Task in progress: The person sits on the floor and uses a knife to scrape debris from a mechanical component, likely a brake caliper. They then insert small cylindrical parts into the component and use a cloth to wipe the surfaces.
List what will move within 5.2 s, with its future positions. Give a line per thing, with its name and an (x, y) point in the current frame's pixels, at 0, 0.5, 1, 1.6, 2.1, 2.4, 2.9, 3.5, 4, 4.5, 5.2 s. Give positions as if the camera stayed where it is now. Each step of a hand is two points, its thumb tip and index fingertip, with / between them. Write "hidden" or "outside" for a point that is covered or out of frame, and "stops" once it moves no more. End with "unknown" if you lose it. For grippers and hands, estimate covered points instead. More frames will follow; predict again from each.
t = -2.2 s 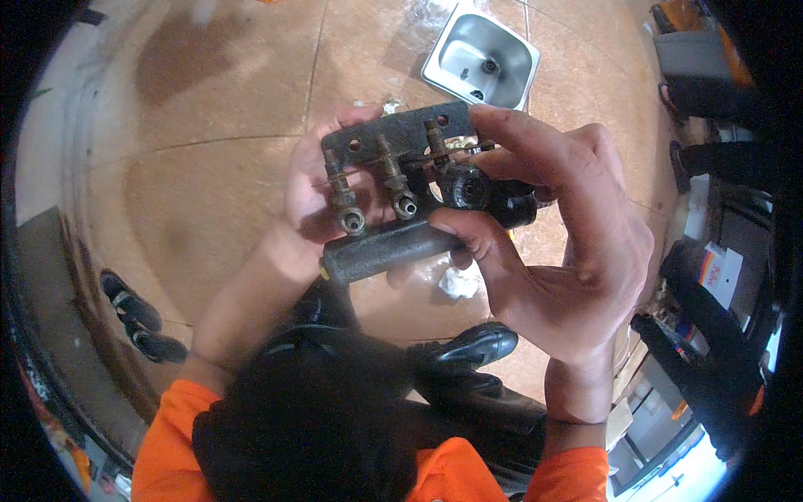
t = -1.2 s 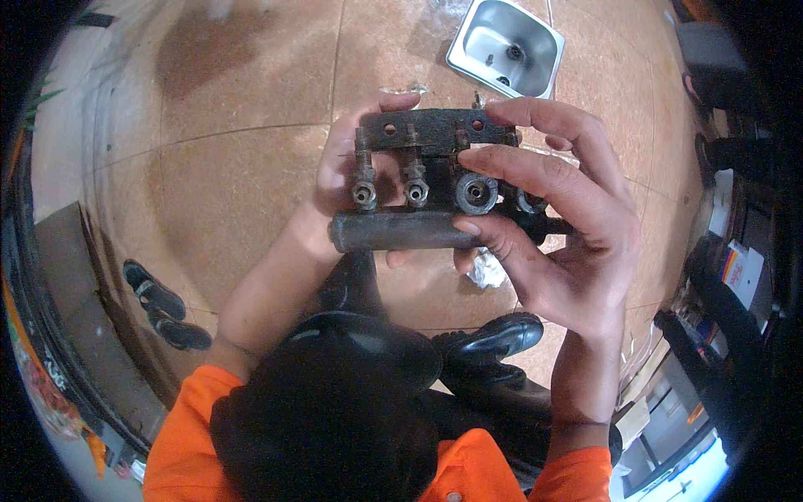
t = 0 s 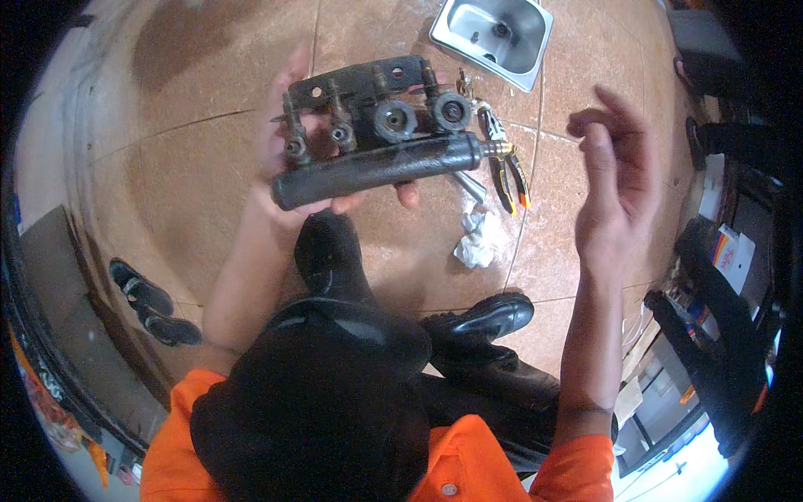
black metal valve manifold: (374, 134) (360, 145) (381, 146) (388, 147) (398, 163) (398, 162) (350, 131) (372, 142) (392, 145) (398, 153) (403, 151)
crumpled white tissue: (477, 242) (477, 242) (477, 242) (477, 242) (477, 242) (477, 242) (475, 244) (482, 159) (473, 175) (470, 189) (476, 179)
left hand: (308, 46)/(427, 80) (276, 60)/(403, 85) (305, 53)/(420, 86) (331, 69)/(413, 100) (356, 75)/(427, 131) (345, 85)/(423, 121) (303, 45)/(410, 81) (314, 51)/(424, 86) (347, 53)/(451, 93) (347, 63)/(453, 112) (345, 60)/(450, 103)
right hand: (582, 129)/(590, 95) (428, 165)/(460, 85) (445, 163)/(466, 120) (473, 165)/(465, 129) (452, 200)/(509, 177) (443, 194)/(503, 173) (483, 239)/(489, 226) (496, 170)/(500, 100) (493, 163)/(488, 119) (467, 176)/(488, 140) (468, 177)/(493, 138)

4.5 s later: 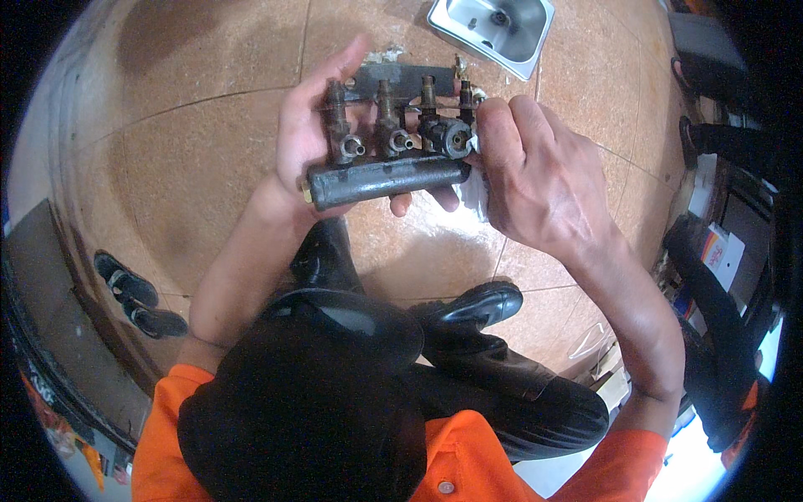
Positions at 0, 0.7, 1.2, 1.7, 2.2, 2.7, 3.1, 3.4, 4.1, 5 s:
black metal valve manifold: (395, 136) (400, 133) (395, 132) (406, 145) (411, 157) (397, 135) (406, 130) (403, 130) (402, 134) (393, 123)
crumpled white tissue: (474, 176) (479, 165) (494, 148) (498, 210) (500, 194) (600, 221) (565, 217) (546, 213) (515, 206) (531, 154)
left hand: (345, 40)/(456, 95) (342, 36)/(453, 86) (332, 29)/(457, 80) (364, 49)/(458, 103) (375, 56)/(454, 126) (352, 31)/(451, 92) (361, 32)/(452, 90) (350, 35)/(442, 86) (355, 37)/(457, 97) (344, 29)/(450, 81)
right hand: (467, 163)/(490, 126) (468, 163)/(496, 125) (493, 159)/(500, 111) (497, 181)/(495, 146) (506, 215)/(495, 134) (599, 186)/(590, 166) (492, 170)/(523, 136) (496, 182)/(522, 154) (519, 178)/(500, 118) (549, 166)/(574, 95)

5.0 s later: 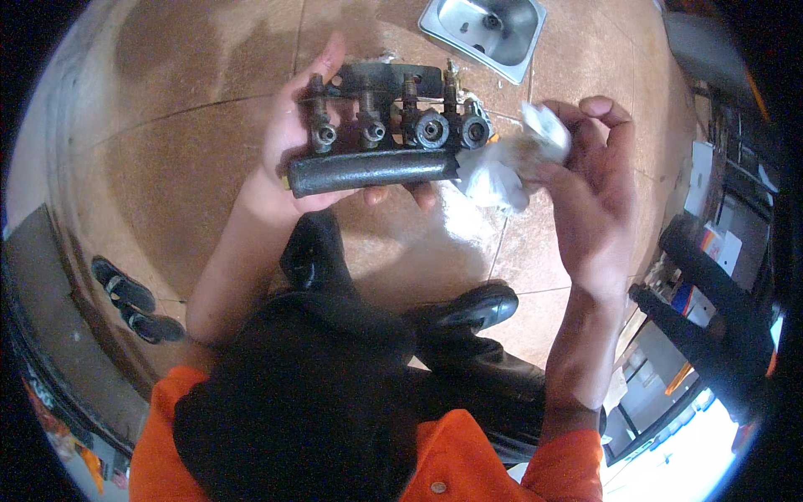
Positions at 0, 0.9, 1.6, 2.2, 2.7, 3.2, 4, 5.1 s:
black metal valve manifold: (383, 131) (397, 143) (389, 141) (279, 146) (312, 133) (345, 132) (363, 136) (379, 145)
crumpled white tissue: (514, 161) (477, 162) (494, 178) (416, 221) stops
small dark screw: hidden hidden hidden hidden hidden (497, 87) (442, 146) (456, 147)
left hand: (334, 39)/(439, 88) (339, 37)/(461, 99) (316, 53)/(428, 86) (209, 99)/(311, 75) (228, 76)/(348, 70) (259, 43)/(395, 67) (270, 56)/(386, 84) (290, 57)/(417, 79)
right hand: (536, 170)/(561, 99) (490, 170)/(489, 128) (492, 167)/(517, 109) (480, 122)/(480, 105) (435, 123)/(433, 106) (498, 93)/(493, 84) (443, 152)/(442, 128) (467, 161)/(471, 144)

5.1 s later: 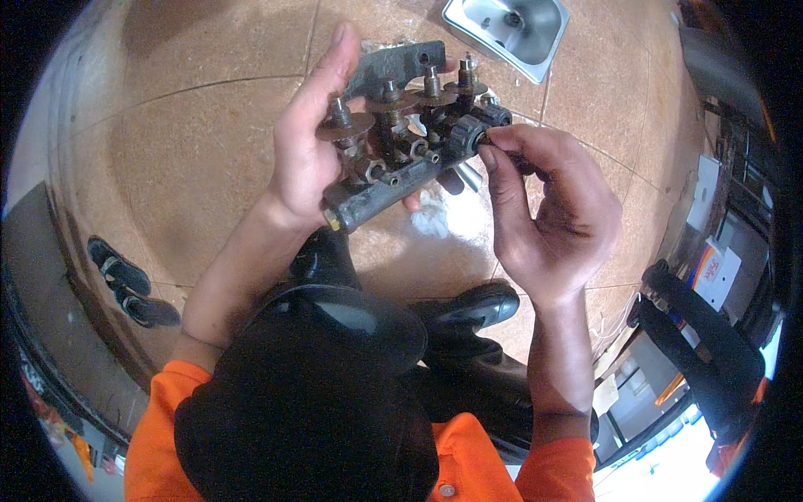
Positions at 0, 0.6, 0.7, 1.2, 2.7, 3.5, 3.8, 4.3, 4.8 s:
black metal valve manifold: (401, 132) (408, 132) (406, 131) (407, 132) (361, 113) (310, 92) (321, 95) (353, 106) (359, 116)
steel kitchen knife: (464, 173) (464, 173) (464, 173) (464, 173) (464, 173) (431, 156) (433, 180) (551, 223) (536, 235)
left hand: (314, 32)/(445, 67) (320, 31)/(449, 62) (321, 31)/(450, 62) (322, 31)/(449, 65) (289, 42)/(407, 60) (224, 32)/(357, 21) (225, 42)/(361, 27) (227, 35)/(360, 15) (222, 35)/(346, 6)
right hand: (493, 156)/(499, 139) (490, 160)/(499, 144) (492, 161)/(498, 143) (499, 158)/(503, 143) (460, 170)/(468, 153) (440, 207)/(452, 175) (461, 219)/(465, 197) (587, 314)/(601, 249) (581, 323)/(591, 263)

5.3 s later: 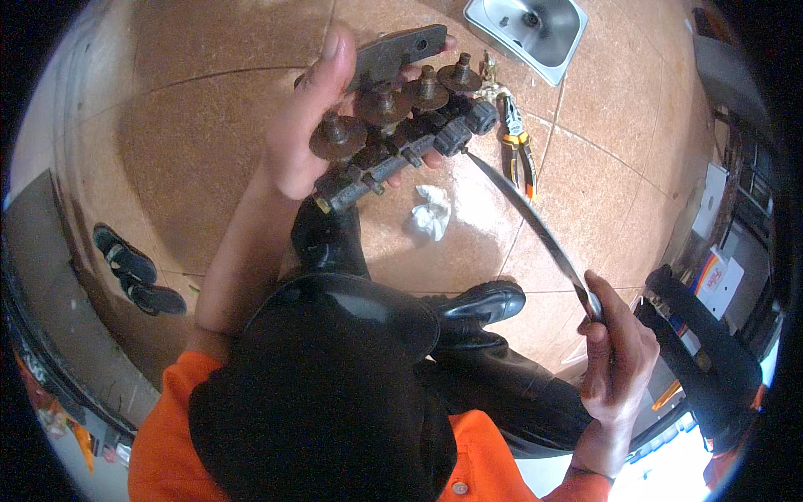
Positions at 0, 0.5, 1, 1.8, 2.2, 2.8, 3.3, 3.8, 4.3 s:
black metal valve manifold: (389, 119) (384, 116) (397, 124) (404, 128) (402, 123) (397, 130) (399, 125) (402, 130) (396, 132)
steel kitchen knife: (542, 232) (550, 228) (562, 228) (567, 231) (561, 231) (573, 219) (577, 215) (591, 204) (583, 223)
left hand: (313, 23)/(435, 45) (309, 27)/(434, 43) (343, 29)/(450, 65) (359, 36)/(454, 78) (358, 32)/(451, 71) (354, 41)/(447, 84) (353, 34)/(448, 79) (367, 40)/(451, 91) (358, 40)/(448, 86)
right hand: (583, 332)/(597, 286) (601, 324)/(613, 279) (616, 320)/(628, 282) (632, 313)/(638, 285) (621, 328)/(632, 290) (650, 298)/(664, 268) (660, 301)/(671, 265) (679, 298)/(694, 268) (662, 307)/(679, 274)

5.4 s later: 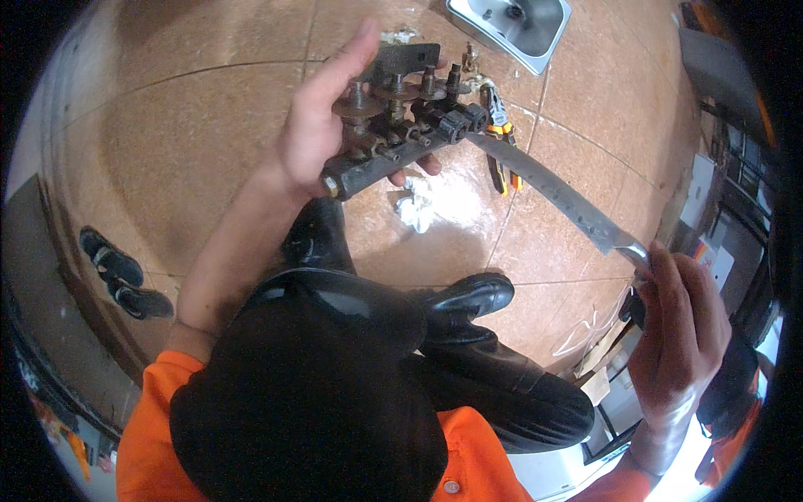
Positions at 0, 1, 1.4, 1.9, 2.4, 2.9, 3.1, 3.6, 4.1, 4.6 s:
black metal valve manifold: (397, 119) (398, 137) (397, 131) (384, 113) (386, 118) (396, 132) (395, 123) (401, 121) (407, 124) (314, 70)
steel kitchen knife: (577, 210) (547, 245) (552, 230) (577, 219) (584, 217) (582, 234) (573, 238) (571, 239) (568, 240) (509, 173)
left hand: (361, 24)/(446, 72) (375, 43)/(451, 91) (357, 34)/(446, 86) (305, 16)/(430, 58) (322, 17)/(443, 70) (359, 50)/(454, 77) (356, 56)/(447, 80) (376, 57)/(448, 90) (380, 54)/(454, 85) (246, 15)/(358, 8)
right hand: (654, 291)/(655, 253) (606, 315)/(603, 303) (606, 313)/(604, 288) (636, 307)/(643, 270) (647, 303)/(647, 253) (640, 317)/(653, 264) (630, 324)/(644, 272) (625, 331)/(624, 278) (618, 332)/(615, 278) (526, 227)/(530, 216)

